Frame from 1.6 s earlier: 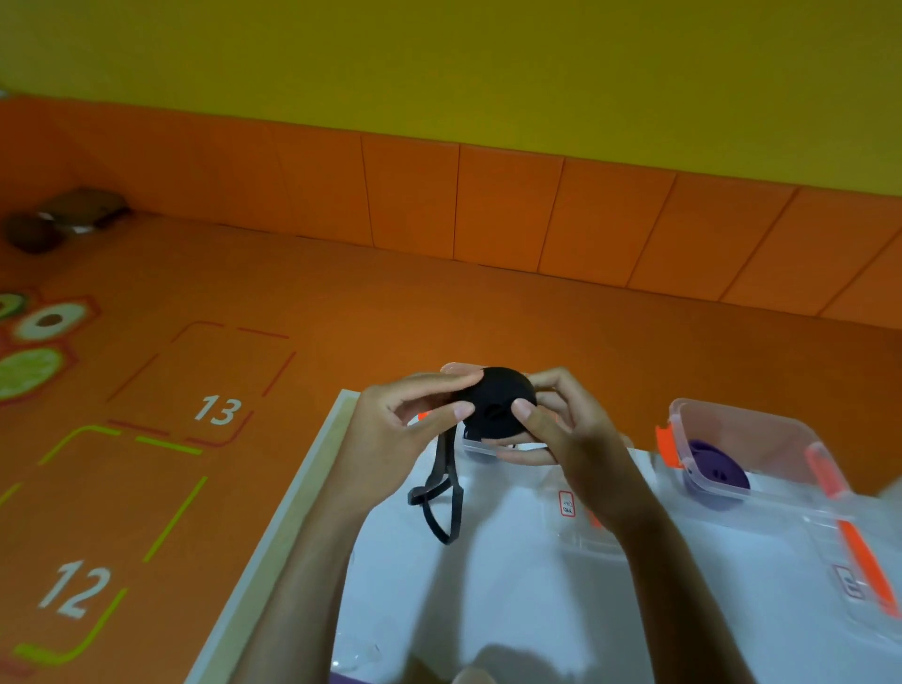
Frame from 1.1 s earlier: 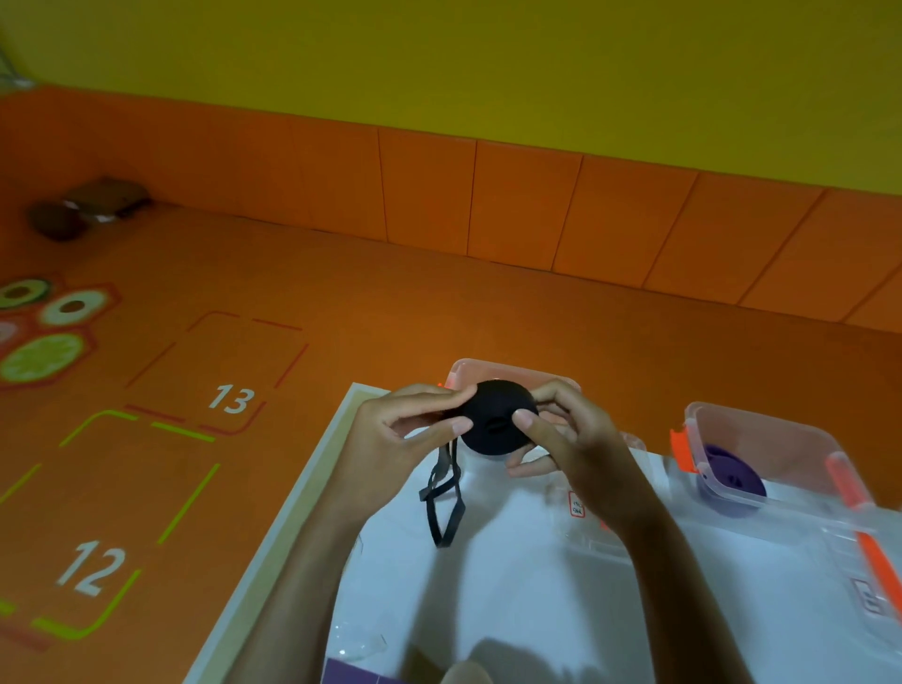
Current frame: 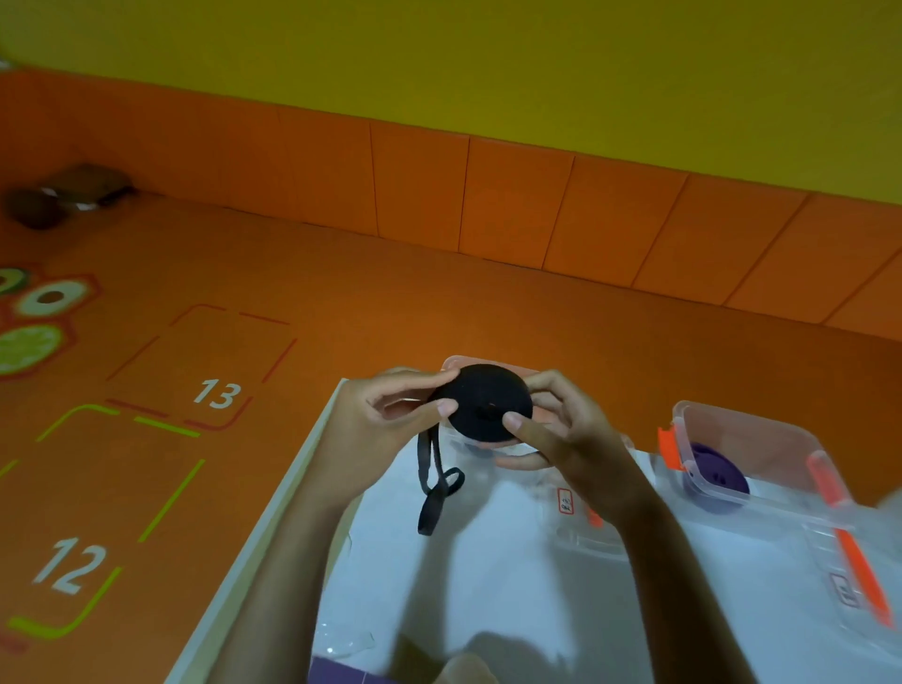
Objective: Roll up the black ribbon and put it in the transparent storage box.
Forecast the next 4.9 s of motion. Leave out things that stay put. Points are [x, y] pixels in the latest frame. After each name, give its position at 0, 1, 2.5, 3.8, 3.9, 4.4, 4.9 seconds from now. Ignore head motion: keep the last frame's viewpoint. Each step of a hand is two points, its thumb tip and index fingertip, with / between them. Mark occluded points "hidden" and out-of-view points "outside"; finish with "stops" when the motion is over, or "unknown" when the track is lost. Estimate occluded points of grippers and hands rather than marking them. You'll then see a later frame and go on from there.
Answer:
black ribbon roll: [486, 403] [579, 450] [506, 404] [492, 442] [492, 437] [484, 436] [477, 454]
left hand: [450, 400]/[453, 366] [540, 452]/[526, 415] [471, 389]/[463, 374] [457, 429]/[449, 409] [454, 429]/[449, 405] [452, 421]/[439, 403] [451, 447]/[433, 427]
right hand: [503, 417]/[509, 400] [594, 458]/[595, 450] [527, 417]/[528, 394] [501, 454]/[506, 435] [503, 451]/[510, 428] [485, 439]/[495, 413] [482, 429]/[478, 423]

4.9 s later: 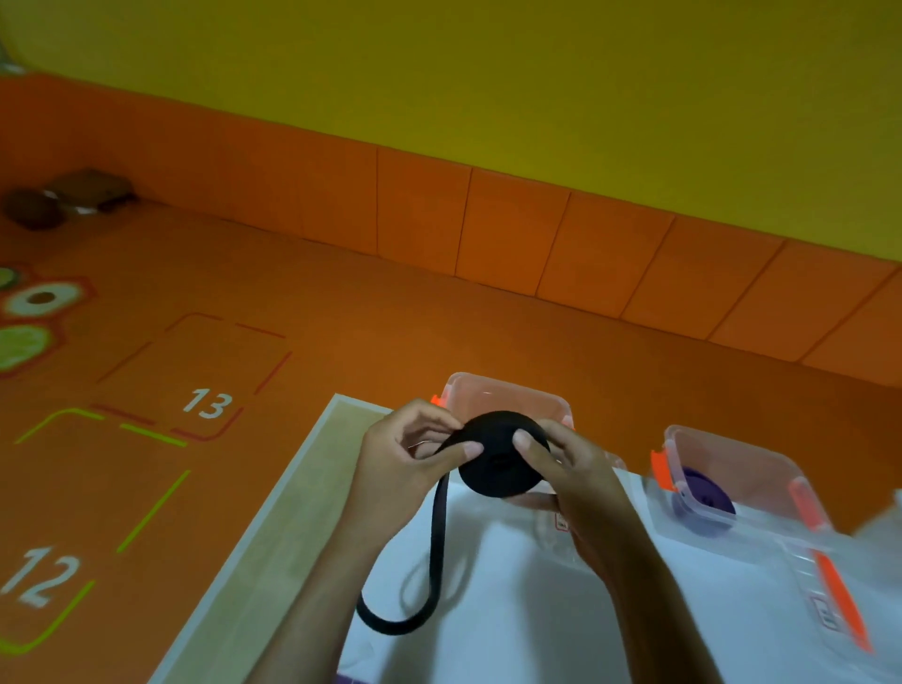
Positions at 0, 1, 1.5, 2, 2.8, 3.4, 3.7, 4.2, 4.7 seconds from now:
black ribbon roll: [502, 454] [478, 508] [517, 473] [533, 438] [557, 415] [558, 449] [568, 461] [561, 499] [673, 620]
left hand: [477, 447]/[461, 429] [441, 491]/[451, 455] [482, 466]/[493, 429] [516, 424]/[515, 403] [528, 401]/[523, 384] [541, 428]/[550, 405] [549, 433]/[549, 414] [519, 455]/[522, 453] [495, 570]/[496, 576]
right hand: [508, 430]/[503, 426] [481, 525]/[487, 491] [520, 468]/[528, 457] [546, 438]/[553, 422] [552, 420]/[579, 381] [556, 434]/[574, 411] [563, 435]/[575, 419] [568, 471]/[582, 464] [692, 586]/[717, 596]

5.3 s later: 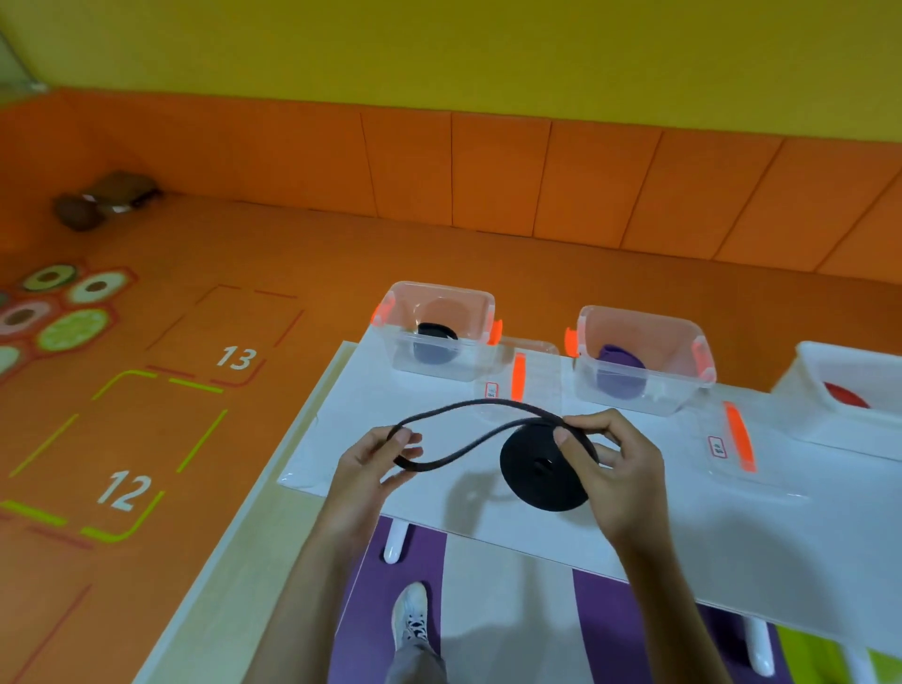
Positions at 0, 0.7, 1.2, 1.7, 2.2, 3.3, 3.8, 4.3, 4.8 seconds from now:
black ribbon roll: [545, 464] [502, 452] [419, 352] [392, 295] [389, 292] [422, 312] [437, 310] [422, 300] [432, 309]
left hand: [407, 432]/[415, 440] [471, 428]/[477, 411] [398, 340]/[396, 327] [369, 299]/[374, 276] [371, 286]/[369, 278] [401, 302]/[394, 303] [416, 310]/[406, 305] [400, 306]/[391, 303] [423, 297]/[416, 293]
right hand: [561, 435]/[566, 433] [499, 426]/[505, 416] [427, 349]/[424, 323] [408, 295]/[412, 274] [403, 284]/[414, 274] [434, 301]/[445, 295] [445, 299]/[457, 286] [433, 294]/[444, 288] [448, 320]/[449, 322]

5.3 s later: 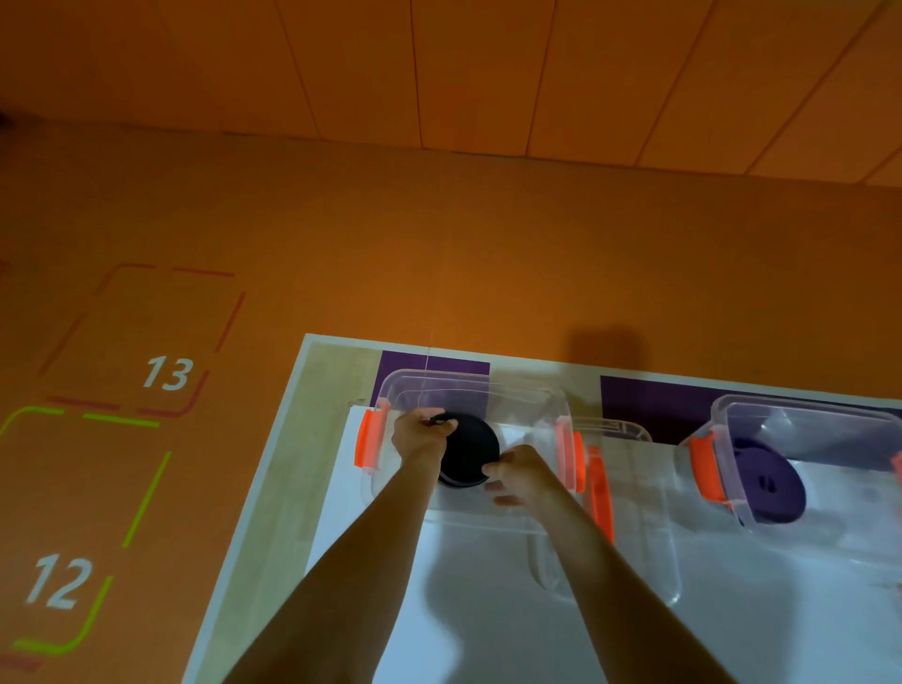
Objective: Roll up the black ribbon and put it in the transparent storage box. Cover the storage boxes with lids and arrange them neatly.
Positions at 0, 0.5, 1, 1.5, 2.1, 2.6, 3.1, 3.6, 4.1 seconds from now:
clear lid with orange handle: [602, 501] [602, 501] [602, 501] [604, 518] [649, 664] [589, 517] [467, 443] stops
left hand: [452, 415]/[436, 416] [446, 418]/[436, 413] [436, 449]/[439, 437] [424, 550]/[412, 495] [395, 578]/[406, 497] [424, 555]/[415, 499] [392, 430]/[360, 409] [383, 430]/[370, 427] [383, 435]/[380, 434]
right hand: [483, 468]/[489, 468] [491, 465]/[496, 471] [619, 467]/[615, 458] [598, 526]/[606, 510] [624, 678]/[652, 665] [580, 545]/[600, 516] [482, 468]/[467, 448] [541, 444]/[567, 427] [565, 439]/[565, 432]

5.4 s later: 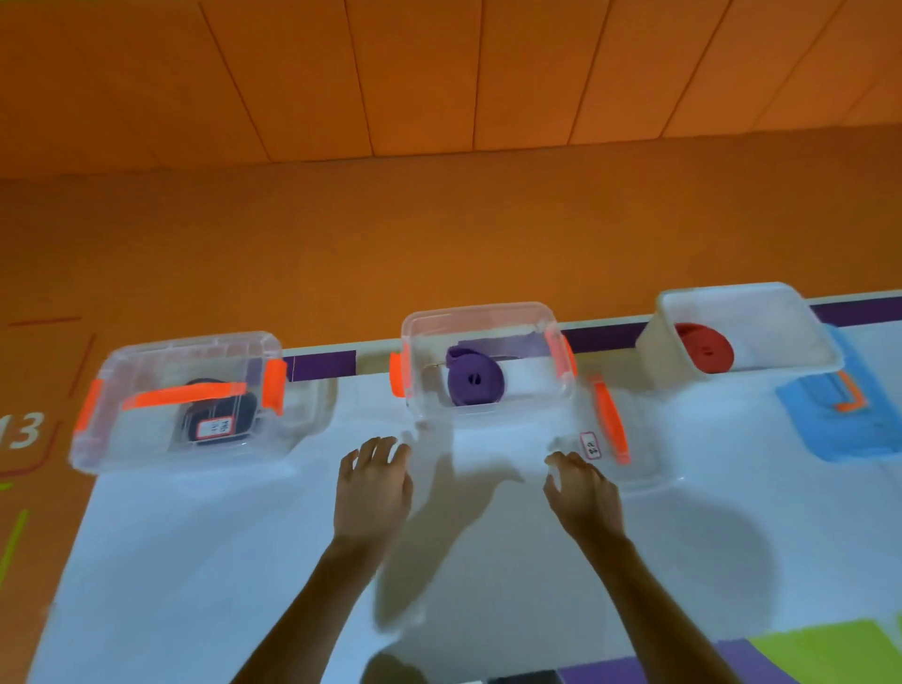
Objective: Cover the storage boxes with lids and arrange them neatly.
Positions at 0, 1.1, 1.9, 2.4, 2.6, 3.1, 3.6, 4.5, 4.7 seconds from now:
clear lid with orange handle: [613, 423] [627, 465] [586, 401] [489, 356] stops
left hand: [392, 488]/[401, 465] [442, 459]/[435, 407] [425, 425]/[421, 387] [425, 352]/[403, 338] [414, 345]/[400, 328] [413, 345]/[405, 370] [408, 344]/[400, 353] [433, 398]/[420, 374] [511, 454]/[509, 425]
right hand: [555, 477]/[549, 460] [618, 481]/[633, 468] [593, 423]/[600, 409] [509, 365]/[498, 356] [504, 367]/[493, 354] [538, 328]/[544, 351] [547, 331]/[560, 339] [592, 389]/[594, 374] [665, 444]/[661, 433]

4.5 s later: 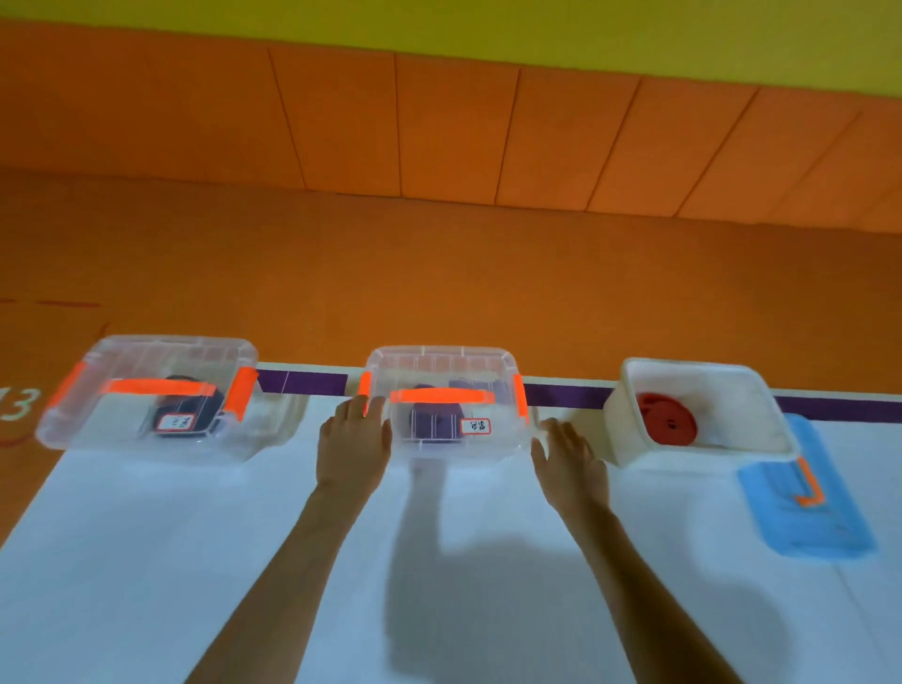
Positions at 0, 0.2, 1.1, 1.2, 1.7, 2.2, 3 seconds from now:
blue lid with orange handle: [803, 487] [803, 487] [803, 487] [816, 479] [846, 463] [784, 394] [700, 409]
left hand: [382, 425]/[376, 401] [446, 490]/[449, 462] [680, 483]/[680, 438] [676, 485]/[677, 434] [665, 490]/[677, 436] [672, 421]/[646, 396] [641, 412]/[619, 395]
right hand: [537, 440]/[543, 426] [598, 504]/[597, 493] [822, 508]/[830, 490] [826, 500]/[836, 488] [873, 478]/[868, 491] [831, 403]/[818, 403] [765, 411]/[763, 383]

